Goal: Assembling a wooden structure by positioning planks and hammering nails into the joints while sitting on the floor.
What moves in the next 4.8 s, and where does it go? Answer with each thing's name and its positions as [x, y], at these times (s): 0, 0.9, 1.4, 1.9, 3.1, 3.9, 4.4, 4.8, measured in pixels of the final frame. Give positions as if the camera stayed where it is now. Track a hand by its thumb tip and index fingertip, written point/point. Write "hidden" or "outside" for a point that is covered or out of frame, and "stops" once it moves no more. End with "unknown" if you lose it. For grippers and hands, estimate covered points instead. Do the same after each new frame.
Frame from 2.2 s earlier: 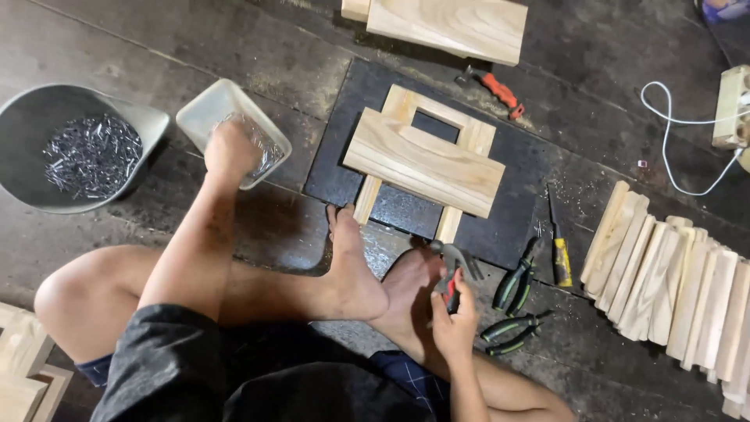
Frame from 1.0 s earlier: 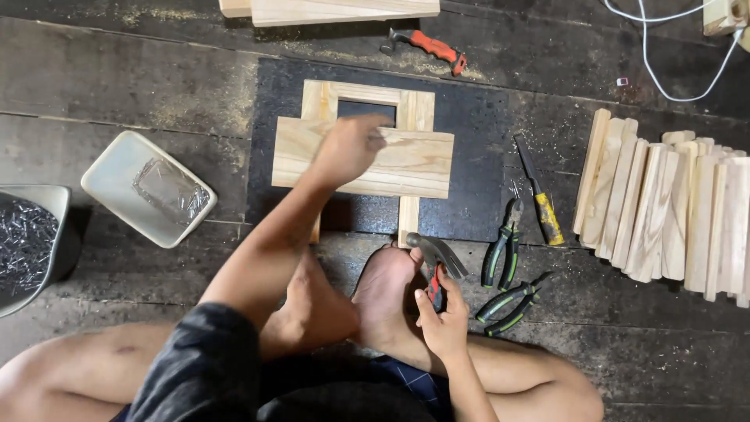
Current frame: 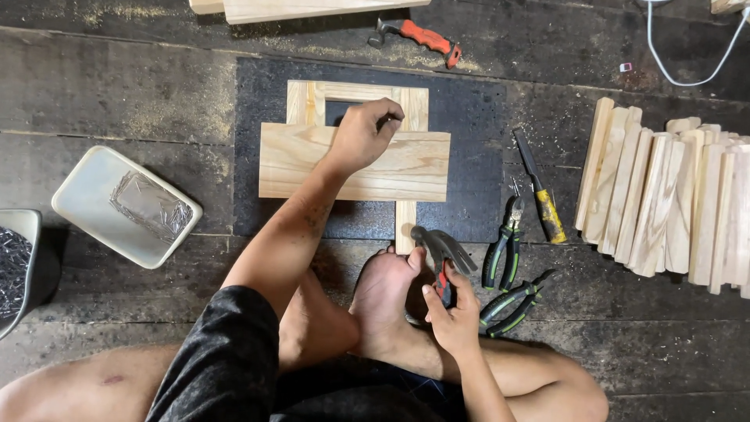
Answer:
claw hammer with red and black handle: [442, 270] [445, 258] [438, 168] [438, 165] [415, 121] [451, 152] [440, 147] [463, 154]
small metal nail: [391, 117] [400, 130] [405, 136] [407, 139] hidden hidden hidden hidden
left hand: [392, 125]/[399, 118] [387, 130]/[391, 139] [397, 139]/[396, 127] [399, 140]/[401, 128] [346, 125]/[301, 105] [346, 129]/[290, 100] [346, 127]/[293, 94] [348, 125]/[294, 92]
right hand: [428, 291]/[443, 272] [432, 281]/[447, 257] [428, 197]/[437, 168] [431, 188]/[438, 167] [434, 150]/[410, 136] [446, 188]/[449, 161] [436, 186]/[439, 164] [444, 181]/[456, 160]

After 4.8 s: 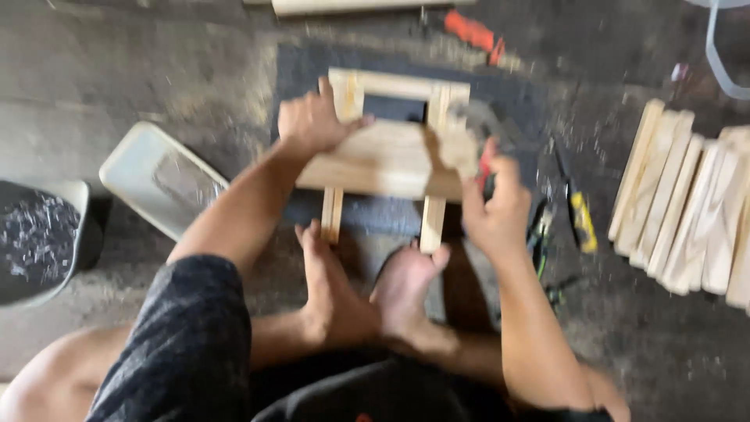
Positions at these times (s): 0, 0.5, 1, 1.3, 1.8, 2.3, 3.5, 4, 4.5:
claw hammer with red and black handle: [487, 150] [478, 156] [483, 163] [487, 147] [491, 162] [490, 143] [465, 130] [446, 187] [469, 122]
left hand: [372, 118]/[321, 84] [377, 118]/[325, 81] [378, 121]/[327, 84] [381, 122]/[327, 87] [381, 124]/[329, 90] [406, 107]/[386, 73] [422, 106]/[416, 87] [422, 100]/[416, 82] [417, 99]/[411, 82]
right hand: [467, 177]/[481, 156] [464, 181]/[473, 165] [472, 179]/[478, 168] [464, 177]/[473, 169] [469, 188]/[483, 175] [498, 172]/[495, 148] [448, 159]/[451, 150] [436, 206]/[438, 190] [459, 149]/[460, 139]

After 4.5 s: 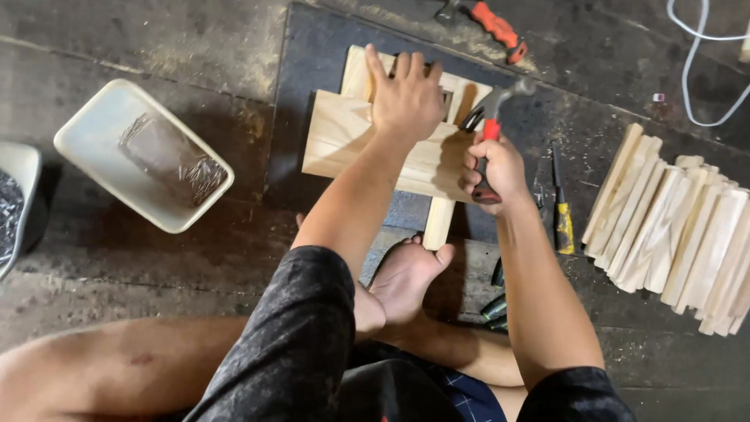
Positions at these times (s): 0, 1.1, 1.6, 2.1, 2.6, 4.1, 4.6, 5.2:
claw hammer with red and black handle: [491, 127] [529, 143] [494, 142] [488, 146] [486, 146] [491, 148] [475, 153] [507, 151]
left hand: [433, 93]/[428, 73] [433, 89]/[424, 69] [427, 91]/[420, 69] [420, 95]/[415, 73] [416, 94]/[413, 71] [419, 91]/[415, 68] [414, 95]/[412, 72] [411, 96]/[409, 74]
right hand: [477, 152]/[479, 142] [520, 170]/[526, 144] [491, 163]/[496, 144] [495, 169]/[499, 133] [492, 173]/[495, 133] [483, 181]/[500, 141] [473, 188]/[486, 144] [483, 185]/[499, 143]

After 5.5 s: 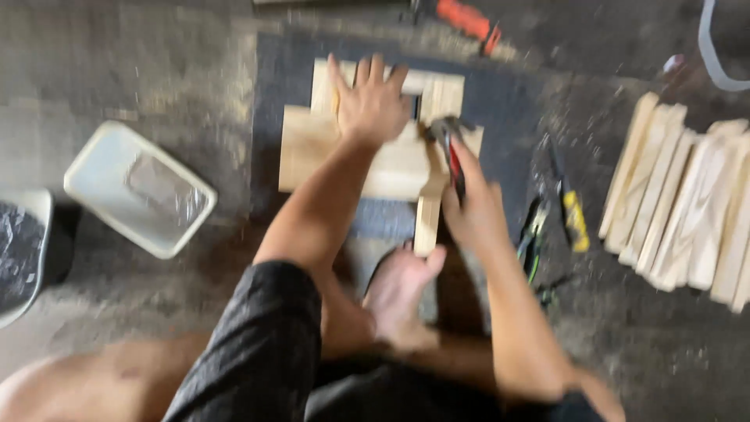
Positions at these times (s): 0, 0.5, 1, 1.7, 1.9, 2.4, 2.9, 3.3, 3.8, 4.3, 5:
claw hammer with red and black handle: [451, 152] [460, 165] [466, 163] [475, 160] [493, 175] [488, 195] [480, 195] [474, 194] [468, 189] [418, 151] [386, 131]
small metal nail: hidden hidden hidden hidden hidden hidden [346, 98] [349, 101] [355, 109] [357, 111] hidden
left hand: [401, 96]/[398, 69] [327, 77]/[316, 57] [369, 92]/[356, 64] [226, 185]/[223, 182] [206, 187]/[207, 187] [251, 157]/[255, 145] [354, 108]/[350, 93] [355, 110]/[360, 96] [357, 109]/[357, 104] [358, 114]/[351, 96] [355, 121]/[347, 91]
right hand: [456, 194]/[452, 140] [447, 201]/[459, 186] [398, 40]/[412, 32] [460, 182]/[480, 151] [473, 198]/[501, 168] [466, 216]/[496, 190] [458, 219]/[488, 191] [458, 222]/[479, 195] [445, 220]/[473, 195] [407, 185]/[421, 148] [381, 165]/[384, 131]

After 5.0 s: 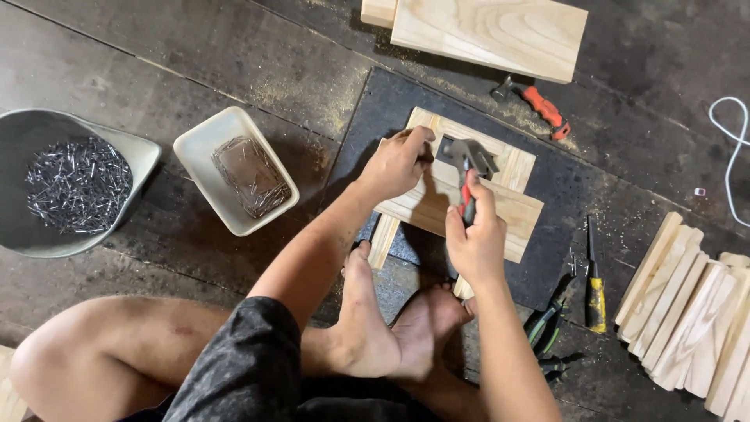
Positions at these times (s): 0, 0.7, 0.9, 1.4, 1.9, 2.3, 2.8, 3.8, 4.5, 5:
claw hammer with red and black handle: [468, 181] [469, 188] [479, 189] [474, 188] [474, 197] [454, 188] [457, 286] [460, 299] [462, 299] [457, 292]
left hand: [425, 166]/[429, 140] [418, 148]/[419, 137] [417, 147]/[418, 138] [418, 140]/[418, 135] [419, 140]/[420, 137] [417, 138]/[418, 136] [319, 149]/[324, 133] [282, 172]/[290, 160] [432, 172]/[433, 174] [434, 176]/[434, 177]
right hand: [454, 207]/[466, 180] [456, 216]/[464, 195] [461, 217]/[474, 196] [460, 210]/[466, 192] [458, 217]/[465, 204] [450, 212]/[451, 188] [445, 316]/[458, 284] [446, 330]/[462, 301] [449, 331]/[463, 297] [445, 325]/[457, 291]

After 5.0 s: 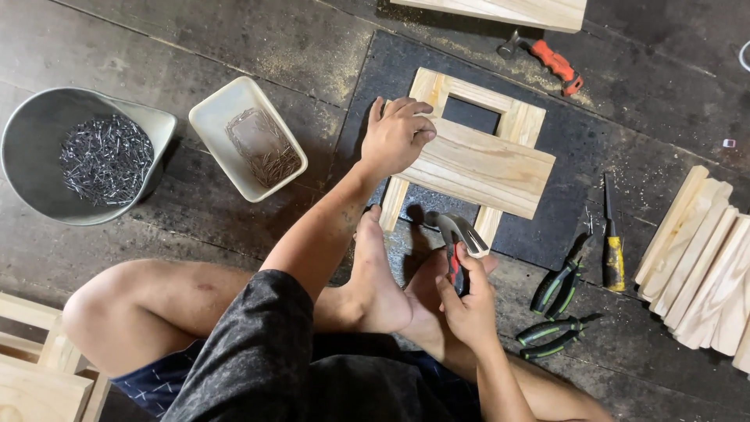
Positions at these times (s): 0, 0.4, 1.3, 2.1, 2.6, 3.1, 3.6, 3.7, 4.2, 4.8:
claw hammer with red and black handle: [455, 251] [462, 227] [459, 162] [489, 213] [489, 216] [493, 220] [493, 222] [491, 221] [483, 222] [477, 219]
left hand: [429, 135]/[429, 137] [432, 147]/[431, 141] [431, 146]/[429, 140] [266, 140]/[267, 146] [277, 140]/[282, 133] [419, 154]/[422, 133] [417, 146]/[427, 135] [420, 148]/[431, 133] [423, 151]/[418, 146] [419, 152]/[414, 151]
right hand: [443, 283]/[455, 249] [447, 253]/[463, 224] [448, 191]/[456, 164] [473, 241]/[492, 215] [473, 243]/[493, 217] [470, 247]/[494, 227] [470, 250]/[494, 228] [469, 250]/[491, 229] [461, 249]/[484, 230] [458, 247]/[481, 226]

